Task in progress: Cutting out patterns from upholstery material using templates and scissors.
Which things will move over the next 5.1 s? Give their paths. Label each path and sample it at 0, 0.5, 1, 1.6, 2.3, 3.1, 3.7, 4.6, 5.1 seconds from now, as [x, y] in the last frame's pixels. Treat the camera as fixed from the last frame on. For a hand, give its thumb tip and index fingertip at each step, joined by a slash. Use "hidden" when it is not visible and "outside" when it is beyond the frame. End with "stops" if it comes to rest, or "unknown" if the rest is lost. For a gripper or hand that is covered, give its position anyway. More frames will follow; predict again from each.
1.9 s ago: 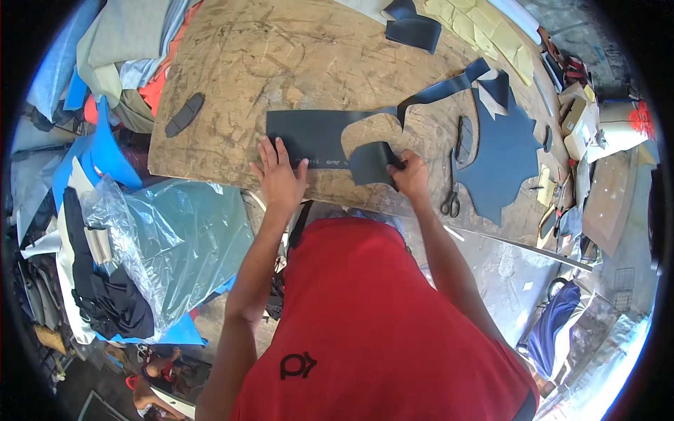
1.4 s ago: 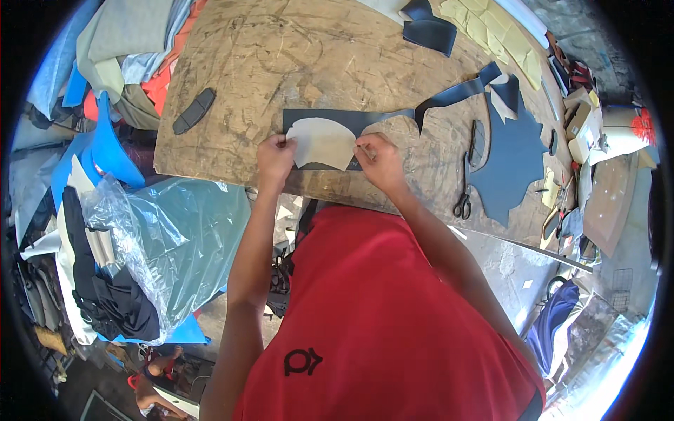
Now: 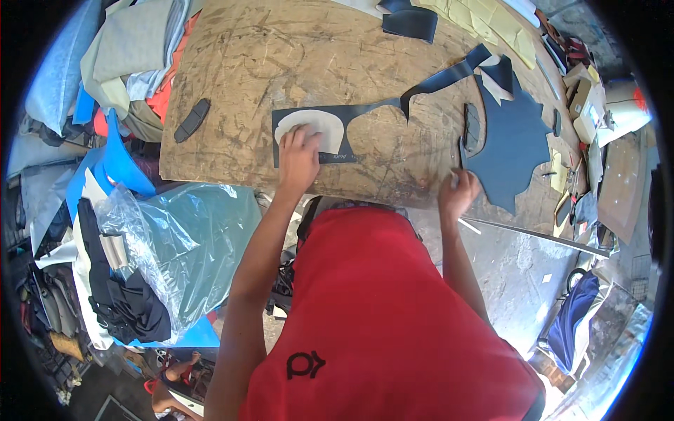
black-handled scissors: [460, 166] [461, 174] [335, 203] [323, 170] [325, 172] [326, 170] [332, 159] [357, 142] [354, 134]
left hand: [311, 145]/[314, 133] [297, 137]/[318, 126] [297, 137]/[329, 132] [299, 134]/[334, 130] [306, 132]/[332, 130] unknown
right hand: [452, 180]/[456, 169] [458, 200]/[466, 189] [338, 250]/[338, 227] [314, 215]/[328, 193] [321, 217]/[334, 194] [321, 215]/[335, 191] [334, 205]/[344, 179] [376, 190]/[369, 165] [385, 171]/[369, 150]

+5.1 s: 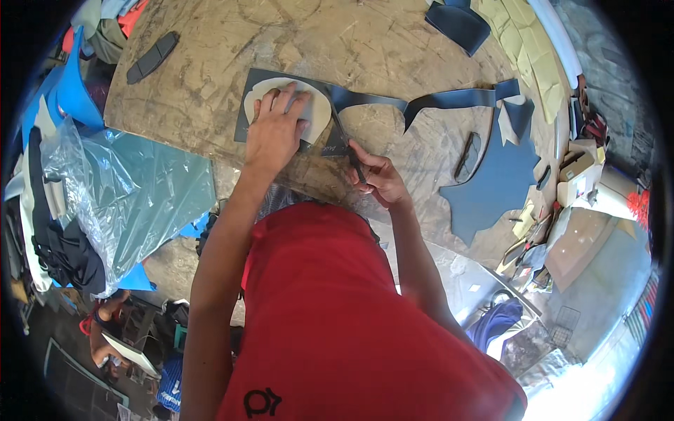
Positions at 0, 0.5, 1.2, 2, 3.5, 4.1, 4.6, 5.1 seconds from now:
black-handled scissors: [348, 144] [354, 138] [361, 135] [361, 108] [352, 81] [337, 67] [322, 61] [312, 50]
right hand: [361, 176]/[351, 145] [374, 174]/[359, 141] [383, 164]/[365, 133] [390, 132]/[364, 107] [387, 95]/[351, 80] [375, 68]/[338, 64] [363, 54]/[323, 59] [351, 31]/[313, 48]

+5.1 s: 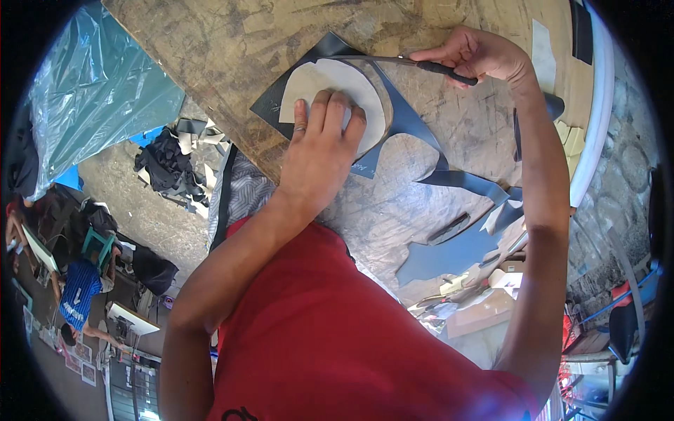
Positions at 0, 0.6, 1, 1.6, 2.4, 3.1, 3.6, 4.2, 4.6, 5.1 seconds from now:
black-handled scissors: [409, 62] [400, 47] [397, 49] [399, 46] [450, 180] [274, 164] [270, 164] [271, 159] [268, 145] [261, 176]
left hand: [344, 136]/[359, 111] [346, 136]/[356, 111] [348, 136]/[354, 111] [347, 137]/[355, 112] [324, 101]/[353, 99] [321, 83]/[349, 89] [320, 84]/[353, 95] [318, 86]/[353, 95] [322, 85]/[356, 98] [326, 105]/[349, 110]
right hand: [464, 82]/[411, 61] [452, 57]/[403, 49] [460, 56]/[412, 50] [457, 53]/[410, 46] [471, 205]/[458, 182] [274, 218]/[278, 177] [263, 214]/[274, 175] [263, 204]/[274, 165] [251, 193]/[269, 150] [253, 189]/[265, 154]

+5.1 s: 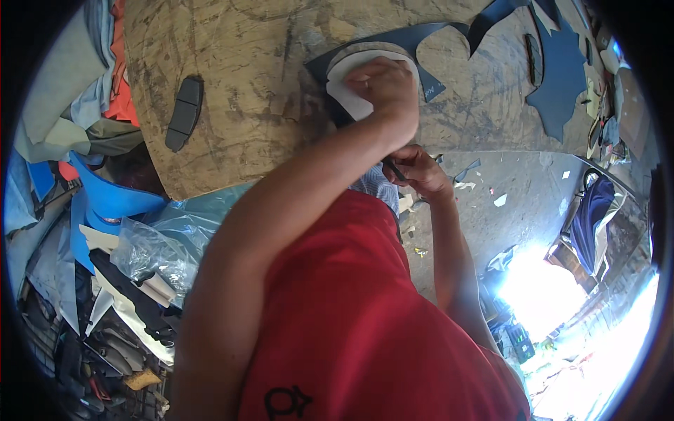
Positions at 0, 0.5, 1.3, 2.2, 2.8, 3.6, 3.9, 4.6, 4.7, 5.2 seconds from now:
black-handled scissors: [389, 163] [378, 185] [331, 129] [447, 153] [372, 12] [332, 31] [318, 32] [298, 37] [299, 32] [303, 34]
left hand: [367, 88]/[380, 74] [354, 91]/[373, 70] [358, 89]/[372, 70] [365, 90]/[364, 78] [396, 90]/[375, 81] [395, 92]/[379, 82] stops
right hand: [392, 175]/[376, 150] [373, 190]/[362, 168] [350, 190]/[342, 177] [476, 190]/[458, 159] outside/[374, 12] outside/[332, 21] outside/[322, 23] [278, 1]/[294, 25] outside/[296, 22] outside/[299, 31]

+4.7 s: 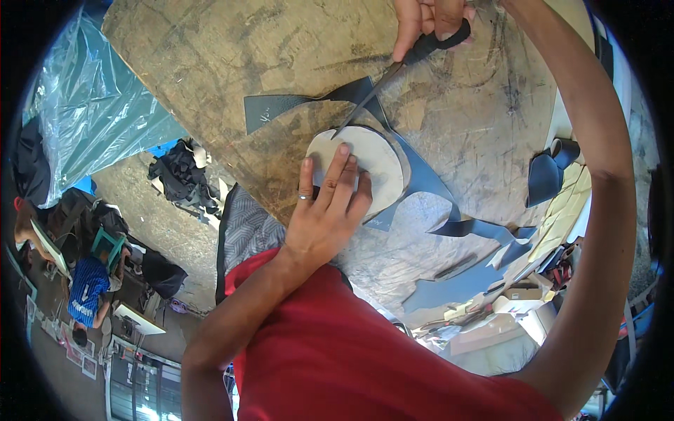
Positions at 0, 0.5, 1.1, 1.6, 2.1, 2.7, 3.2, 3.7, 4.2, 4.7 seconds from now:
curved beige-backed template piece: [360, 165] [360, 165] [354, 165] [364, 158] [365, 171] [364, 181] stops
black-handled scissors: [397, 66] [398, 75] [369, 173] [367, 168] [413, 258] [361, 235] [362, 231] [363, 231] [367, 222] [370, 217]
left hand: [354, 194]/[361, 177] [354, 194]/[362, 178] [357, 189]/[356, 171] [352, 179]/[349, 160] [333, 158]/[356, 146] [318, 140]/[364, 153] [326, 130]/[372, 152] [324, 135]/[368, 150] stops
right hand: [448, 40]/[411, 60] [452, 55]/[399, 67] [383, 224]/[376, 183] [370, 209]/[374, 166] [389, 291]/[405, 240] [365, 267]/[363, 233] [368, 263]/[365, 228] [373, 265]/[367, 231] [379, 256]/[372, 219] [386, 249]/[374, 216]

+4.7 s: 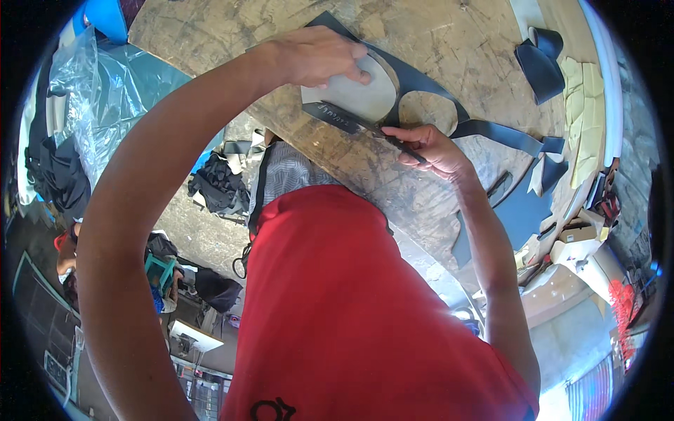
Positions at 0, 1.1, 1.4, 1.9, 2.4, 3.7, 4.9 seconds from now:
black-handled scissors: [379, 132] [368, 100] [372, 187] [386, 243] [317, 302] [430, 320] [425, 219]
small vinyl scrap with writing: [331, 116] [334, 116] [329, 166] hidden hidden [332, 162] [332, 162]
left hand: [319, 73]/[360, 76] [325, 72]/[363, 77] [326, 73]/[359, 68] [375, 236]/[397, 228] [307, 310]/[336, 299] [431, 318]/[439, 310] [451, 94]/[463, 84]
right hand: [404, 160]/[384, 132] [404, 119]/[373, 102] [413, 206]/[377, 178] [327, 290]/[338, 254] [325, 318]/[318, 317] [430, 323]/[430, 318] [414, 232]/[420, 218]

